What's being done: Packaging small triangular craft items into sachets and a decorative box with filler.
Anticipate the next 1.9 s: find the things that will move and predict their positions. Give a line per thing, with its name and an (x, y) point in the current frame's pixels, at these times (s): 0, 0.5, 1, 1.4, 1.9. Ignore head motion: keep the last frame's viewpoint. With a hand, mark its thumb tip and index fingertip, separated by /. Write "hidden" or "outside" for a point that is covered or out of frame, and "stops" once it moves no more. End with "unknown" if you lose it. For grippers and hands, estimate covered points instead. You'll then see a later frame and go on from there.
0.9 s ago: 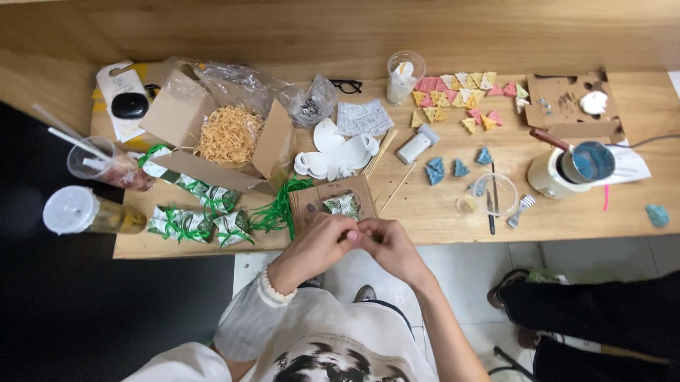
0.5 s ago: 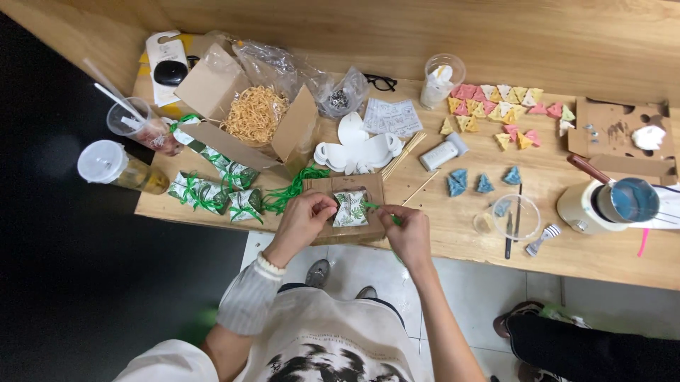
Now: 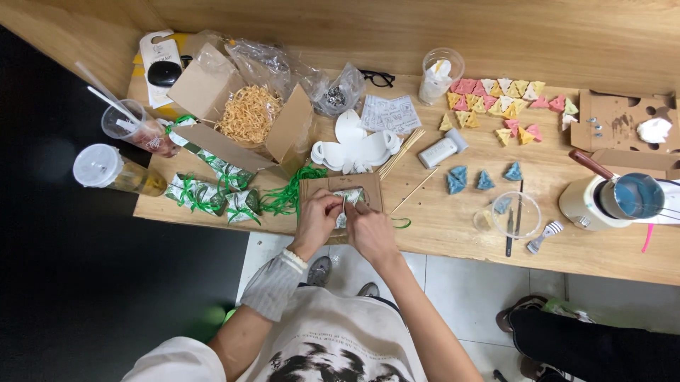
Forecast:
green and white patterned sachet: (348, 205) (351, 194) (337, 189) (330, 189) (330, 189)
green ribbon: (352, 204) (353, 189) (337, 198) (329, 219) (332, 217)
left hand: (340, 208)/(341, 201) (345, 185)/(342, 182) (274, 207)/(274, 206) (315, 262)/(315, 266) (319, 213)/(326, 214)
right hand: (351, 217)/(349, 209) (366, 199)/(367, 197) (356, 227)/(357, 233) (338, 215)/(328, 220) (333, 226)/(325, 224)

